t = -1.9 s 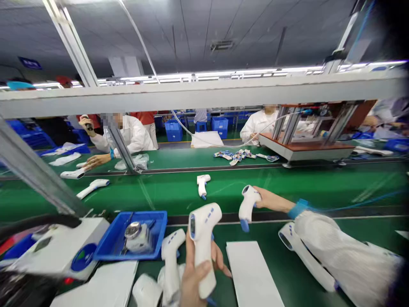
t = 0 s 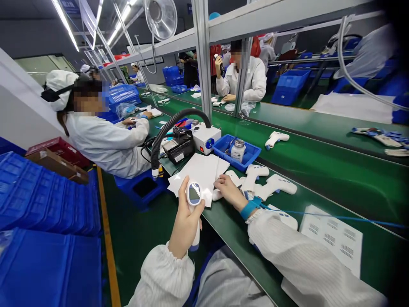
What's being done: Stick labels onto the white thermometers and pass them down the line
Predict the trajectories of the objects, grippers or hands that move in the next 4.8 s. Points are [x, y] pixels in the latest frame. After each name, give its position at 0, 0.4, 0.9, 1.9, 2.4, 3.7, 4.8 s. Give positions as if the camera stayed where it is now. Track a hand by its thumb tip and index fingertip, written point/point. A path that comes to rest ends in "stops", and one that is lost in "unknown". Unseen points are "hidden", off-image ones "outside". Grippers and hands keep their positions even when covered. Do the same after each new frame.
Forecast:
white infrared thermometer: [194, 209] [271, 220] [384, 301] [380, 298] [362, 290] [361, 289] [376, 266]
left hand: [205, 196]/[187, 176] [266, 220]/[246, 191] [365, 303]/[335, 250] [359, 300]/[331, 247] [345, 305]/[331, 248] [338, 284]/[323, 246] [385, 296]/[341, 218]
right hand: [215, 181]/[217, 177] [339, 251]/[334, 242] outside outside [360, 281]/[360, 282] [358, 276]/[361, 276] [364, 284]/[349, 243]

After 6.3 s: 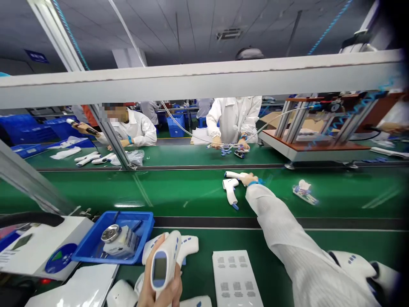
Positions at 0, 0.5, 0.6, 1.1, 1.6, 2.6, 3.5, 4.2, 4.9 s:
white infrared thermometer: [165, 263] outside outside outside outside outside outside outside [231, 201]
white infrared thermometer: [236, 177] [259, 245] [278, 294] outside stops
white infrared thermometer: [197, 302] [197, 302] [197, 302] [197, 302] [197, 302] [197, 302] [197, 302] [197, 302] outside
right hand: [235, 170]/[239, 166] [266, 229]/[250, 220] [283, 259]/[261, 253] outside outside outside outside outside [229, 214]/[230, 204]

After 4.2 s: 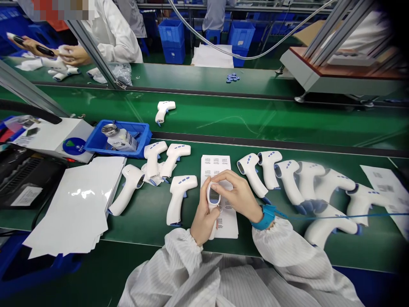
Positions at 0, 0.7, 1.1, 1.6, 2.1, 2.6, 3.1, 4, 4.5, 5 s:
white infrared thermometer: [213, 201] [224, 115] [105, 99] stops
white infrared thermometer: [180, 194] [179, 192] [194, 207] [207, 200] [209, 197] stops
left hand: [219, 205]/[207, 178] [178, 206]/[172, 201] [206, 205]/[189, 181] [216, 194]/[201, 178] [217, 190]/[203, 173] [215, 193]/[204, 173] [215, 199]/[208, 173] [216, 195]/[208, 173] [213, 192]/[208, 175] [212, 193]/[207, 174]
right hand: [215, 184]/[215, 184] [219, 127]/[222, 121] [189, 174]/[185, 182] [225, 188]/[222, 186] [219, 181]/[216, 184] [223, 204]/[226, 206] [215, 182]/[214, 185] stops

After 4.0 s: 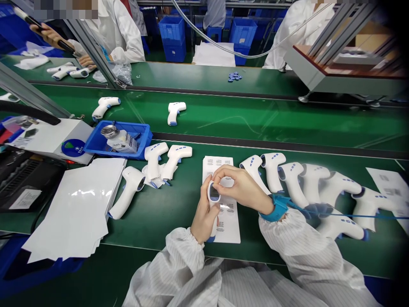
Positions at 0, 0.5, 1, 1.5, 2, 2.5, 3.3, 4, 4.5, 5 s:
white infrared thermometer: [213, 200] [213, 200] [213, 200] [212, 200] [213, 199] [213, 201] [209, 178] [216, 102] stops
white infrared thermometer: [176, 158] [176, 158] [176, 158] [176, 158] [176, 158] [176, 158] [176, 158] [198, 159] [215, 210] [218, 206]
left hand: [218, 199]/[210, 176] [215, 196]/[210, 177] [214, 197]/[209, 177] [214, 192]/[211, 177] [212, 187]/[213, 178] [211, 188]/[211, 177] [207, 178]/[199, 158] [197, 174]/[183, 150] [222, 201]/[206, 184] [227, 202]/[213, 181]
right hand: [218, 185]/[217, 188] [218, 184]/[217, 187] [218, 185]/[218, 187] [216, 184]/[217, 187] [219, 185]/[222, 188] [221, 186]/[224, 181] [210, 184]/[210, 181] [204, 139]/[197, 146] [232, 198]/[230, 199] [230, 201]/[230, 204]

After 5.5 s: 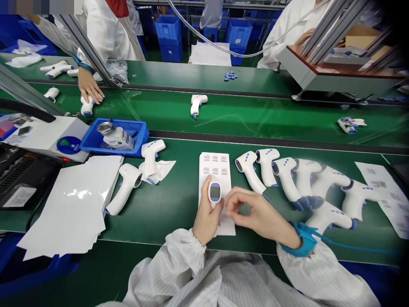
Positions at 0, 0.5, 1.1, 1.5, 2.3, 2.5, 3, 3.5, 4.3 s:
white infrared thermometer: [215, 200] [215, 198] [215, 197] [215, 197] [215, 195] [201, 186] [222, 107] [210, 102] [210, 102]
white infrared thermometer: [151, 154] [151, 154] [151, 154] [151, 154] [151, 154] [151, 154] [152, 152] [193, 163] [202, 207]
left hand: [223, 196]/[210, 176] [222, 201]/[211, 176] [218, 197]/[210, 176] [215, 196]/[209, 176] [220, 200]/[209, 177] [211, 188]/[194, 168] [156, 163]/[145, 155] [189, 173]/[187, 164] [209, 201]/[194, 182]
right hand: [231, 213]/[232, 217] [220, 185]/[219, 189] [220, 186]/[220, 190] [219, 184]/[218, 186] [217, 177]/[218, 179] [213, 188]/[215, 185] [216, 124]/[220, 117] [202, 136]/[195, 140] [220, 195]/[217, 196]

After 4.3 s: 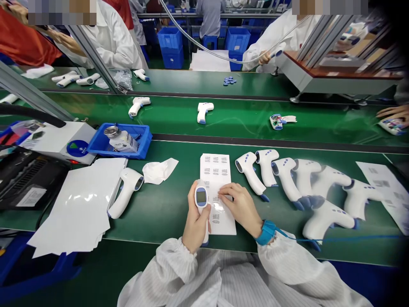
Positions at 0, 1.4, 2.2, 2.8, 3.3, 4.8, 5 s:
white infrared thermometer: [202, 206] [211, 202] stops
left hand: [209, 200]/[195, 182] [218, 201]/[207, 178] [217, 206]/[207, 179] [213, 198]/[206, 179] [213, 198]/[206, 180] [209, 188]/[212, 181] [210, 188]/[213, 181]
right hand: [221, 194]/[218, 196] [219, 198]/[218, 200] [215, 186]/[214, 188] [214, 185]/[213, 188] [214, 185]/[214, 187] [215, 186]/[219, 192] [213, 189]/[218, 191]

